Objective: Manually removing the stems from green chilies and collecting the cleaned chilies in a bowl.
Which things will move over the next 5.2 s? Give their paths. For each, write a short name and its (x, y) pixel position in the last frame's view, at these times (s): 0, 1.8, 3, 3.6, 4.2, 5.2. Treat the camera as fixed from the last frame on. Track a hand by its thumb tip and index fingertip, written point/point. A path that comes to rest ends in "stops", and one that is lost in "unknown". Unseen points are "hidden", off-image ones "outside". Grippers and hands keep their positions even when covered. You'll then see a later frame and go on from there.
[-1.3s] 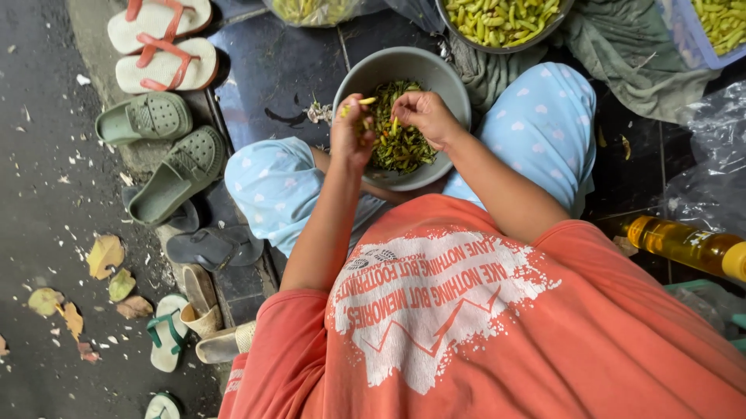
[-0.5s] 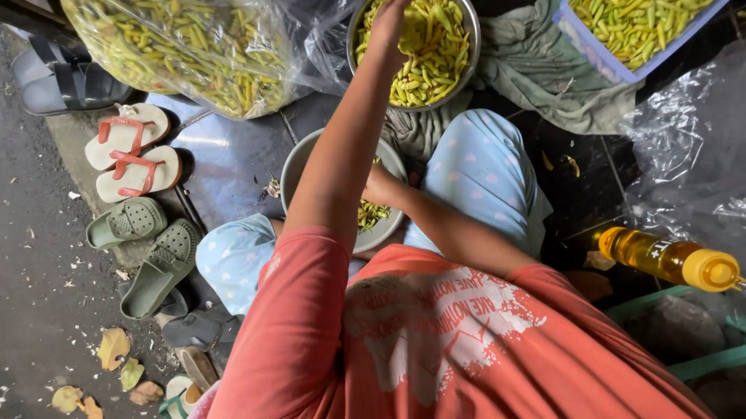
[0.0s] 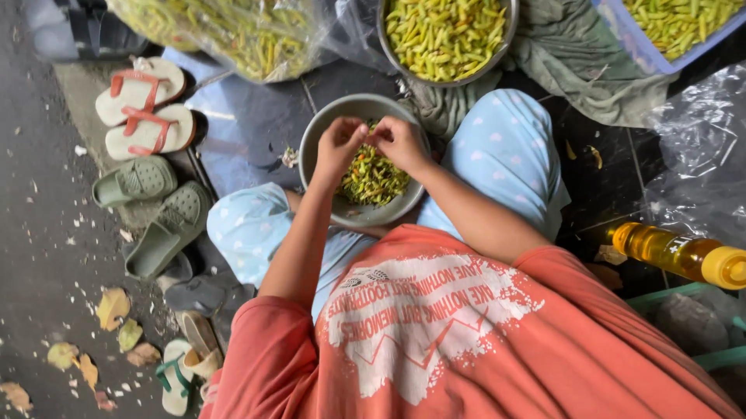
stainless steel bowl: (448, 23) (432, 25) (380, 48) stops
handful of green chilies: hidden (347, 184) (320, 170) (349, 175) (324, 205) (348, 196)
left hand: (368, 124)/(364, 120) (350, 170)/(351, 178) (311, 154)/(322, 154) (364, 167)/(365, 166) (327, 194)/(337, 190) (355, 185)/(358, 183)
right hand: (365, 138)/(371, 136) outside (341, 139)/(328, 133) (349, 166)/(348, 164) (329, 158)/(345, 150) (350, 144)/(360, 162)

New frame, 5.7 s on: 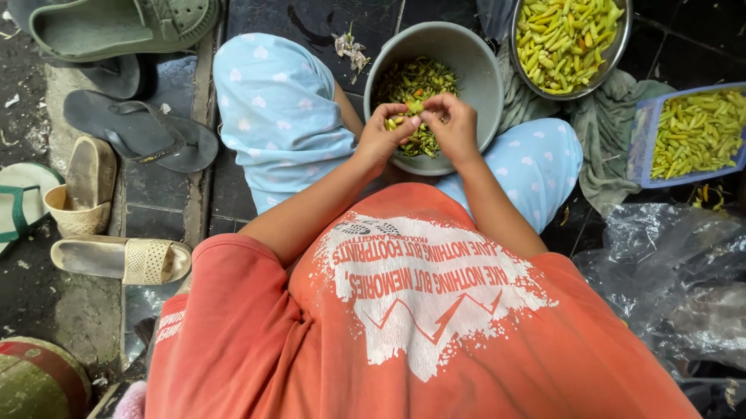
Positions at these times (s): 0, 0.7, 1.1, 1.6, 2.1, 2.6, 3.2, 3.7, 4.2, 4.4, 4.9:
handful of green chilies: (399, 118) (387, 129) (389, 123) (414, 95) (397, 98) (406, 86) (408, 94) (404, 95) (408, 91) (411, 84) (415, 101)
left hand: (420, 121)/(407, 111) (397, 126)/(396, 118) (406, 116)/(403, 115) (434, 89)/(431, 93) (405, 87)/(408, 80) (428, 82)/(428, 79) (413, 76)/(408, 84) (419, 80)/(417, 83) (430, 89)/(421, 87) (432, 83)/(424, 84) (428, 102)/(431, 102)
right hand: (421, 113)/(423, 104) (413, 99)/(412, 94) (407, 107)/(409, 102) (438, 96)/(443, 98) (422, 106)/(421, 102) (435, 83)/(434, 90) (435, 90)/(433, 84) (430, 104)/(424, 122) (429, 88)/(434, 88) (430, 87)/(439, 77) (443, 87)/(439, 95)

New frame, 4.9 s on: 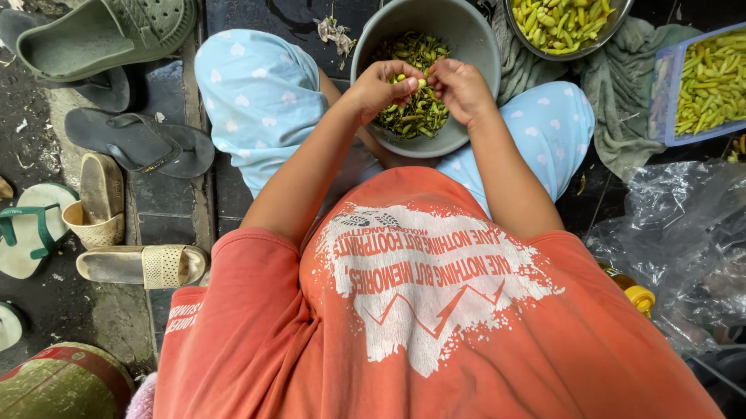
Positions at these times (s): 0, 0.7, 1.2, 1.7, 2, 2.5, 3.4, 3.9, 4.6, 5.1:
handful of green chilies: (404, 81) (402, 64) (388, 66) (384, 73) (381, 76) (393, 64) (382, 64) (404, 57) (388, 53) (391, 65)
left hand: (419, 81)/(422, 81) (422, 61)/(416, 63) (406, 49)/(408, 52) (395, 50)/(396, 56) (392, 53)/(396, 48) (419, 60)/(412, 55) (393, 43)/(390, 42) (423, 44)/(420, 43) (409, 53)/(400, 48) (407, 63)/(403, 55)
right hand: (434, 63)/(431, 72) (421, 63)/(425, 63) (422, 66)/(419, 68) (431, 87)/(428, 80) (416, 82)/(413, 76) (418, 56)/(409, 51) (409, 76)/(415, 62) (426, 44)/(429, 42) (417, 51)/(415, 49) (416, 60)/(415, 62)

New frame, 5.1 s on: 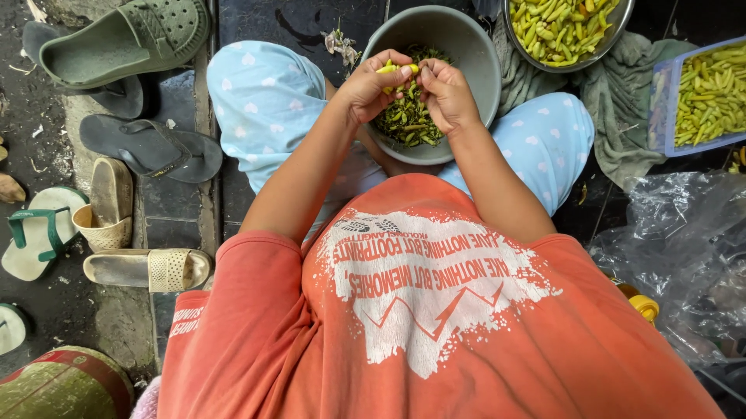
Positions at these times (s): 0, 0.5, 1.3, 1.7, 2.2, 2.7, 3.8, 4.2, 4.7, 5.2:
handful of green chilies: (395, 73) (392, 73) (367, 57) (368, 67) (374, 73) (392, 84) (384, 94) (394, 91) (401, 114) (391, 117)
left hand: (411, 71)/(407, 64) (415, 74)/(406, 67) (372, 38)/(380, 38) (377, 47)/(378, 44) (391, 61)/(393, 59) (401, 68)/(400, 67) (389, 74)/(391, 82) (414, 90)/(407, 78) (417, 115)/(416, 112) (405, 96)/(407, 104)
right hand: (419, 68)/(419, 70) (426, 74)/(423, 76) (407, 98)/(392, 86) (386, 102)/(385, 92) (417, 63)/(410, 55) (423, 74)/(418, 70) (417, 93)/(415, 78) (422, 81)/(422, 78) (425, 114)/(426, 118) (415, 86)/(431, 89)

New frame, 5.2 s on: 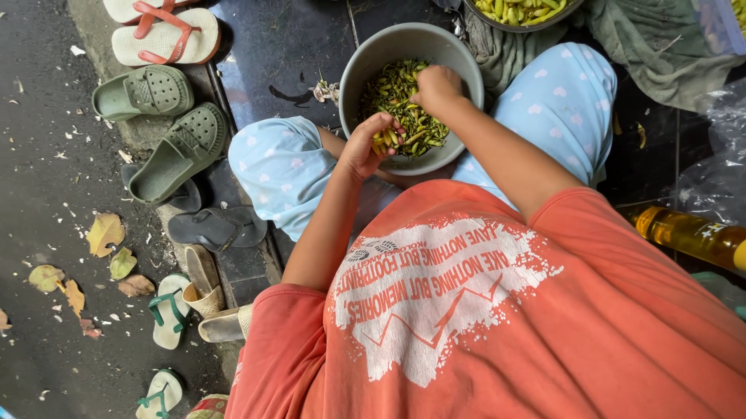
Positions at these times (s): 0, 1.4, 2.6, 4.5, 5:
stainless steel bowl: (522, 3) (522, 3) outside outside outside
handful of green chilies: (385, 141) (424, 63) hidden hidden hidden
left hand: (391, 117)/(395, 124) (424, 33)/(436, 34) outside unknown
right hand: (409, 98)/(426, 94) (428, 116)/(428, 111) (535, 8)/(539, 6) outside outside

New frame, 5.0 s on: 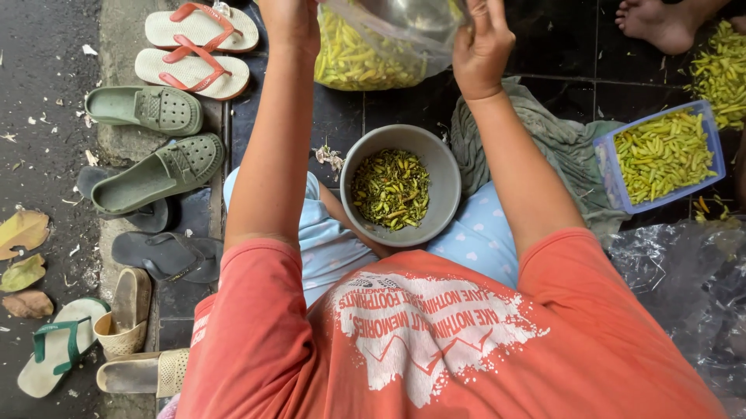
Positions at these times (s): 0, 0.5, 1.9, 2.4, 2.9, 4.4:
stainless steel bowl: (414, 17) (538, 93) (522, 117) stops
right hand: (477, 22)/outside (528, 139)/(555, 148) unknown

